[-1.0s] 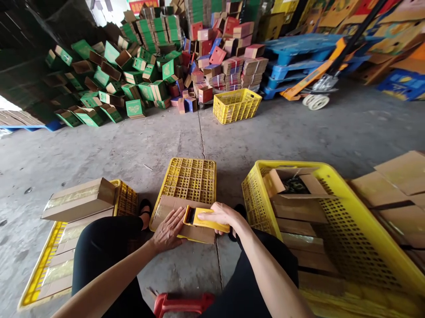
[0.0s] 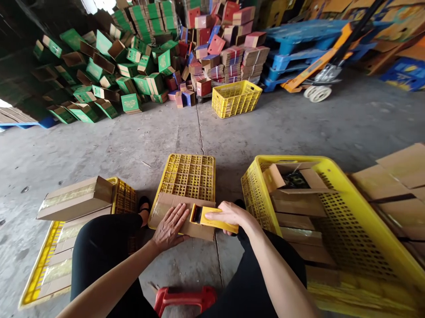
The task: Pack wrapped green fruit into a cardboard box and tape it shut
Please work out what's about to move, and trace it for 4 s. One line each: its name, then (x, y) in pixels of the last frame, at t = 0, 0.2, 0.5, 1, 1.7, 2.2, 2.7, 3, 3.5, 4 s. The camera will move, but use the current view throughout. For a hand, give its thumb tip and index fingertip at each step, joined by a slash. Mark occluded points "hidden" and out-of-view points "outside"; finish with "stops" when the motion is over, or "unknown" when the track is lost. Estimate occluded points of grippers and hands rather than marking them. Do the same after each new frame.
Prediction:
yellow tape dispenser: (212, 218) (213, 218) (213, 220) (221, 220) (203, 216) (208, 218) (211, 222) (216, 226) (218, 227) (230, 233)
brown cardboard box: (183, 217) (183, 217) (183, 217) (182, 217) (172, 206) (175, 208) (178, 208) stops
left hand: (191, 237)/(189, 210) (194, 237)/(193, 211) (196, 239)/(195, 212) (196, 238)/(196, 211) (188, 233)/(186, 202) (191, 231)/(190, 204) (193, 238)/(194, 206) (194, 239)/(195, 206) (199, 243)/(203, 212) (193, 239)/(198, 211)
right hand: (206, 216)/(217, 222) (206, 217)/(217, 223) (207, 218)/(218, 225) (215, 219)/(228, 228) (197, 211)/(207, 222) (203, 214)/(211, 226) (206, 216)/(216, 230) (212, 222)/(220, 232) (211, 225)/(221, 234) (221, 227)/(232, 241)

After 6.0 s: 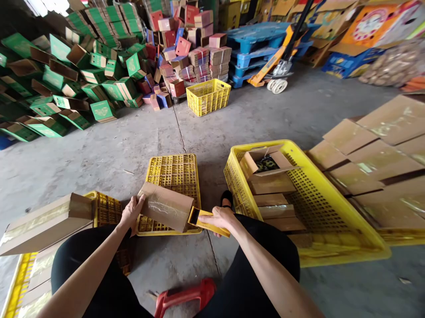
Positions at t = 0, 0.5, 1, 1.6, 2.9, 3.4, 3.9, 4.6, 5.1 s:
yellow tape dispenser: (209, 221) (203, 222) (173, 221) (164, 217) (188, 220) (198, 223) (201, 223) (199, 220) (213, 223)
brown cardboard box: (166, 208) hidden hidden (134, 238) (152, 226) (152, 221) (153, 223) (157, 218) (158, 215)
right hand: (196, 217)/(210, 228) (192, 221)/(209, 228) (162, 216)/(180, 226) (153, 207)/(169, 221) (178, 213)/(192, 226) (185, 215)/(202, 222) (190, 215)/(206, 221) (191, 215)/(203, 220) (206, 219)/(216, 228)

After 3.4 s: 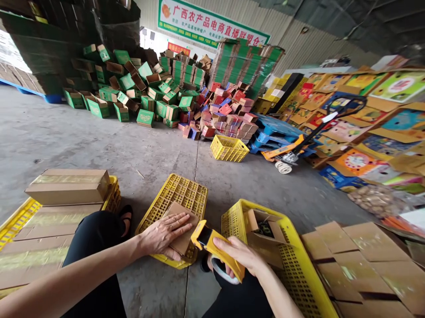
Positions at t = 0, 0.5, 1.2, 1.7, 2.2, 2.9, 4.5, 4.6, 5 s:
yellow tape dispenser: (216, 248) (215, 250) (215, 247) (224, 255) (222, 256) (221, 261) (189, 234) (186, 232) (185, 232)
brown cardboard box: (177, 230) (180, 231) (185, 228) (185, 227) (183, 229) (192, 233) hidden (177, 235) (178, 234)
left hand: (181, 259)/(193, 224) (180, 260)/(195, 230) (187, 259)/(203, 225) (183, 257)/(199, 226) (181, 261)/(199, 236) (186, 245)/(198, 222) unknown
right hand: (210, 236)/(217, 249) (210, 239)/(218, 251) (213, 239)/(215, 249) (223, 248)/(224, 261) (220, 251)/(221, 261) (216, 253)/(220, 265) (180, 232)/(189, 242) (177, 228)/(187, 240) (176, 228)/(187, 239)

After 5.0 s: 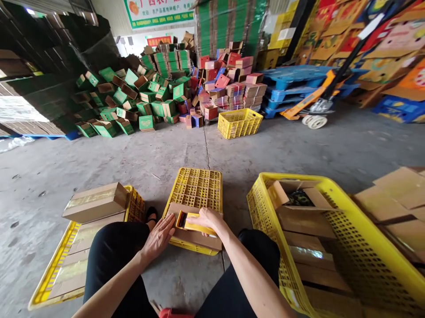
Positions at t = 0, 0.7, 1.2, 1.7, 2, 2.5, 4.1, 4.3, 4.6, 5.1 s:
yellow tape dispenser: (197, 223) (195, 222) (196, 221) (200, 223) (201, 223) (203, 225) (199, 226) (202, 227) (207, 230) (207, 230)
brown cardboard box: (193, 227) (193, 225) (195, 225) (196, 226) (196, 226) (196, 227) (184, 223) stops
left hand: (173, 230)/(177, 216) (177, 229)/(181, 212) (181, 234)/(182, 212) unknown
right hand: (187, 221)/(200, 230) (189, 223)/(201, 231) (193, 219)/(200, 226) (198, 221)/(205, 229) (199, 221)/(205, 229) (196, 224)/(208, 235) (193, 224)/(203, 235) unknown

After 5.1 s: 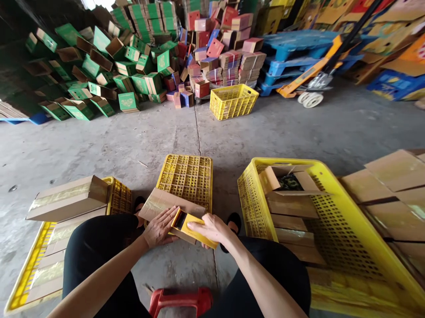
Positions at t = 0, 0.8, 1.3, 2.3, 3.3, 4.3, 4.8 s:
yellow tape dispenser: (195, 227) (205, 233) (216, 236) (200, 231) (208, 236) (210, 230) (224, 239)
brown cardboard box: (172, 216) (173, 215) (173, 215) (164, 204) (167, 204) (170, 209) (183, 216)
left hand: (179, 238)/(180, 214) (189, 246)/(190, 215) (189, 246)/(190, 214) (185, 243)/(187, 212) (190, 230)/(194, 212) (146, 193)/(147, 198) (152, 196)/(158, 205)
right hand: (189, 224)/(199, 236) (200, 228)/(209, 240) (212, 231)/(221, 244) (196, 227)/(203, 238) (205, 231)/(210, 244) (203, 227)/(213, 235) (215, 233)/(232, 244)

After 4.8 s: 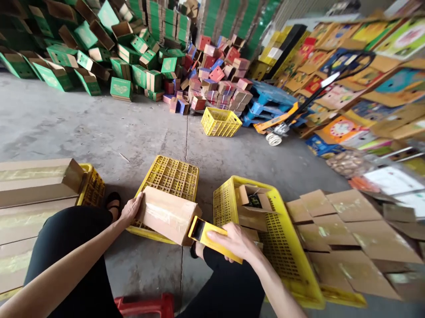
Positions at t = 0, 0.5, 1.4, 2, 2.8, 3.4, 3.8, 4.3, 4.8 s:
yellow tape dispenser: (214, 238) (199, 233) (185, 214) (186, 220) (185, 222) (208, 224) (212, 229) (211, 231) (225, 238)
brown cardboard box: (169, 216) (176, 226) (153, 219) (159, 223) (162, 224) (161, 217) (165, 221) stops
left hand: (142, 192)/(144, 202) (150, 203)/(159, 206) (161, 231)/(167, 197) (164, 222)/(170, 199) (161, 247)/(166, 209) (154, 241)/(162, 208) (157, 242)/(169, 213) (172, 249)/(185, 216) (166, 247)/(183, 219)
right hand: (207, 233)/(219, 243) (189, 227)/(206, 239) (181, 205)/(189, 222) (183, 211)/(190, 228) (178, 219)/(192, 227) (197, 217)/(207, 224) (204, 222)/(216, 229) (203, 225)/(214, 233) (223, 233)/(229, 235)

